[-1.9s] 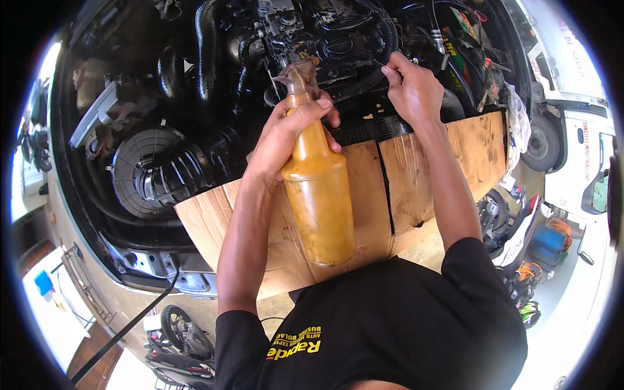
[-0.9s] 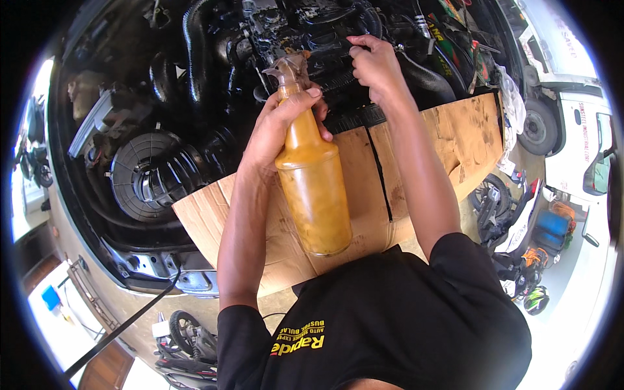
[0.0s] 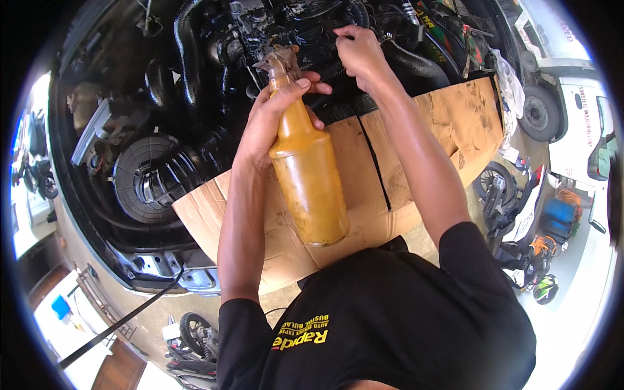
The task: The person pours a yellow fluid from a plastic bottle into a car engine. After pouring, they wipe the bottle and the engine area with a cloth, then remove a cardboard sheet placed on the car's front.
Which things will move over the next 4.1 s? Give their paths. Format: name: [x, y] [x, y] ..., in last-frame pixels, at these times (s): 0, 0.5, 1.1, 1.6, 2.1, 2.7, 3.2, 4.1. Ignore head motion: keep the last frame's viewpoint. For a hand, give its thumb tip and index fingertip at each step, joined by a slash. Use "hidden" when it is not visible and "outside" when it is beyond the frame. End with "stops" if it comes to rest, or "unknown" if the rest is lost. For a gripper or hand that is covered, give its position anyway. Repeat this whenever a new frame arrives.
small dark scrubbing brush: [330, 33] [325, 52] [324, 52] [320, 54] [328, 39] [329, 39] [329, 42] [328, 46]
left hand: [303, 80]/[309, 82] [294, 83]/[298, 84] [293, 82]/[298, 84] [295, 81]/[299, 84] [287, 82]/[295, 81] [297, 84]/[303, 85] [294, 85]/[297, 89] [290, 84]/[296, 83]
right hand: [340, 42]/[337, 37] [335, 51]/[333, 44] [333, 50]/[332, 44] [329, 59]/[330, 51] [330, 50]/[332, 42] [332, 47]/[333, 41] [332, 57]/[330, 49] [334, 49]/[334, 43]

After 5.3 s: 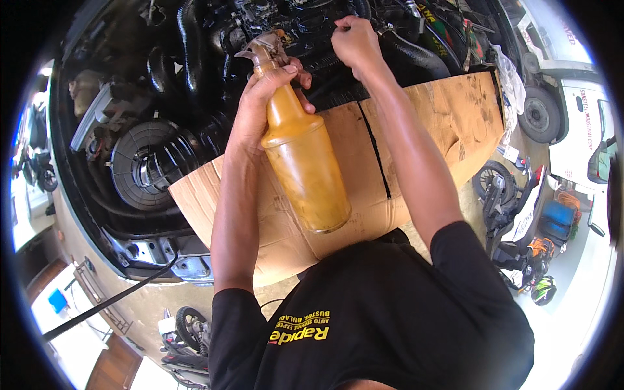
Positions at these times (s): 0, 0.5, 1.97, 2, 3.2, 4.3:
right hand: [334, 36]/[336, 31] [329, 43]/[328, 37] [332, 47]/[332, 40] [333, 45]/[333, 37] [338, 32]/[339, 32] [341, 26]/[343, 26]

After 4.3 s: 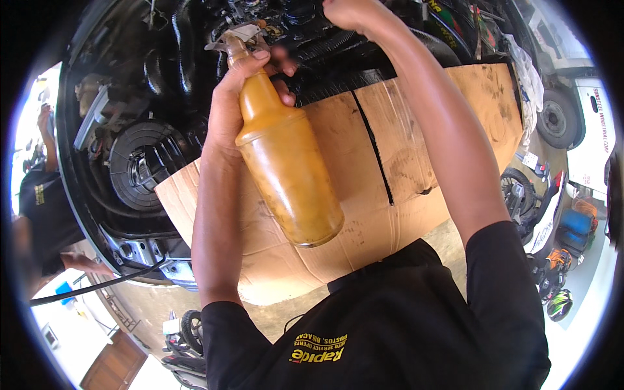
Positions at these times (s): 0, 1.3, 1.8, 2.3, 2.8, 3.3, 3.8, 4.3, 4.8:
small dark scrubbing brush: hidden [284, 22] [298, 28] [277, 21] [305, 23] [286, 22] [324, 30] [277, 21] [315, 30]
left hand: [262, 53]/[281, 54] [258, 55]/[277, 55] [260, 53]/[278, 52] [258, 55]/[275, 58] [261, 52]/[278, 56] [257, 57]/[274, 55] [260, 57]/[277, 54] [251, 61]/[267, 57] [253, 62]/[269, 57]
right hand: [334, 13]/[338, 15] [312, 37]/[303, 24] [320, 41]/[310, 29] [309, 31]/[301, 24] [333, 33]/[318, 25] [316, 30]/[302, 23] [341, 32]/[332, 26] [303, 26]/[296, 23] [329, 34]/[322, 28]

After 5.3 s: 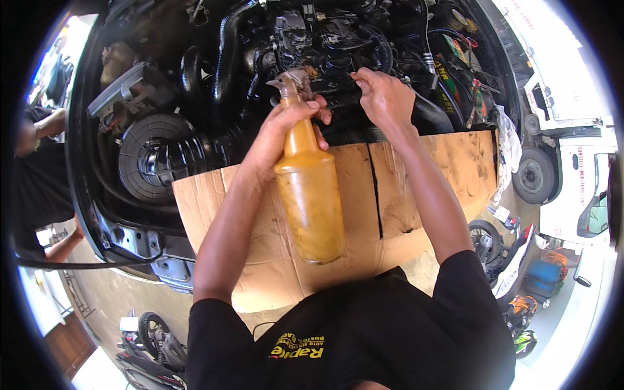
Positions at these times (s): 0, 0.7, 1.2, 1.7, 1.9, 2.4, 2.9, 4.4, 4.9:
small dark scrubbing brush: [344, 75] [336, 72] [328, 70] [351, 81] [330, 71] [338, 79] [325, 70] [330, 71] [345, 76]
right hand: [364, 84]/[359, 79] [354, 83]/[351, 78] [350, 80]/[345, 74] [363, 86]/[359, 80] [350, 80]/[347, 77] [351, 82]/[348, 80] [350, 84]/[345, 77] [352, 80]/[349, 77] [358, 81]/[355, 77]

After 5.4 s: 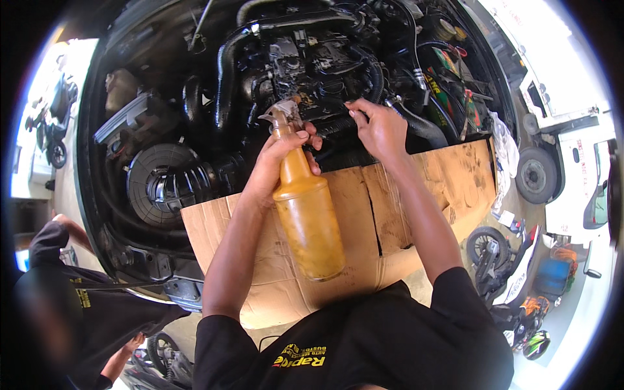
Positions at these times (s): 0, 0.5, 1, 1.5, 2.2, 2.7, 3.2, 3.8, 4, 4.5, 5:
yellow plastic spray bottle: [304, 203] [309, 203] [307, 202] [305, 200] [305, 201] [305, 201] [303, 199] [305, 200] [310, 202] [304, 195] [286, 188]
small dark scrubbing brush: [339, 104] [320, 75] [324, 67] [323, 69] [325, 75] [352, 70] hidden hidden hidden hidden hidden
left hand: [303, 132]/[310, 128] [308, 130]/[314, 128] [306, 131]/[312, 128] [305, 130]/[311, 127] [307, 130]/[312, 129] [308, 131]/[313, 130] [303, 129]/[309, 126] [305, 127]/[311, 125] [307, 126]/[312, 125] [292, 121]/[300, 118] [270, 111]/[281, 108]
right hand: [353, 111]/[351, 106] [331, 62]/[329, 58] [325, 60]/[325, 58] [327, 63]/[326, 63] [326, 64]/[334, 65] [356, 63]/[361, 65] [365, 87]/[369, 86] [369, 102]/[370, 100] [364, 111]/[367, 110] [355, 102]/[357, 94] [422, 178]/[436, 158]

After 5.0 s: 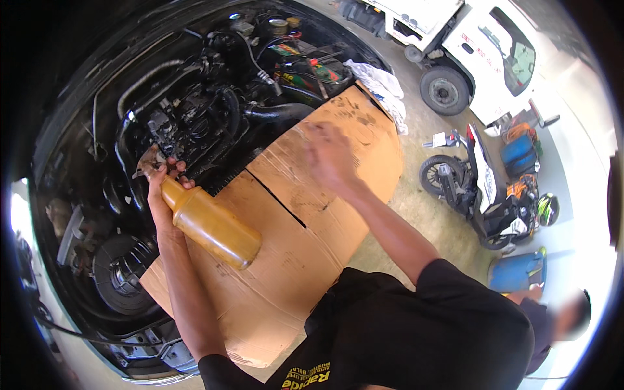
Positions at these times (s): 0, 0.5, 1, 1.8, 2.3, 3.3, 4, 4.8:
yellow plastic spray bottle: [205, 218] [197, 226] [322, 197] [366, 153] [295, 213] [354, 307] [412, 379] outside
white rag with blue print: [382, 90] [382, 90] [357, 86] [375, 111] [302, 176] [315, 246] [373, 372] outside
red-handled paintbrush with thin black tools: [320, 68] [320, 68] [320, 68] [320, 68] [320, 68] [360, 55] [316, 165] outside
left hand: [163, 167]/[172, 161] [146, 187]/[128, 162] [304, 140]/[256, 122] [358, 140]/[313, 108] [311, 184]/[261, 184] [350, 281]/[292, 306] [403, 389]/outside outside
right hand: [307, 147]/[307, 125] [412, 133]/[420, 121] [364, 91]/[364, 89] [378, 75]/[364, 77] [320, 62]/[301, 58] [349, 59]/[347, 50] [314, 176]/[308, 166] outside

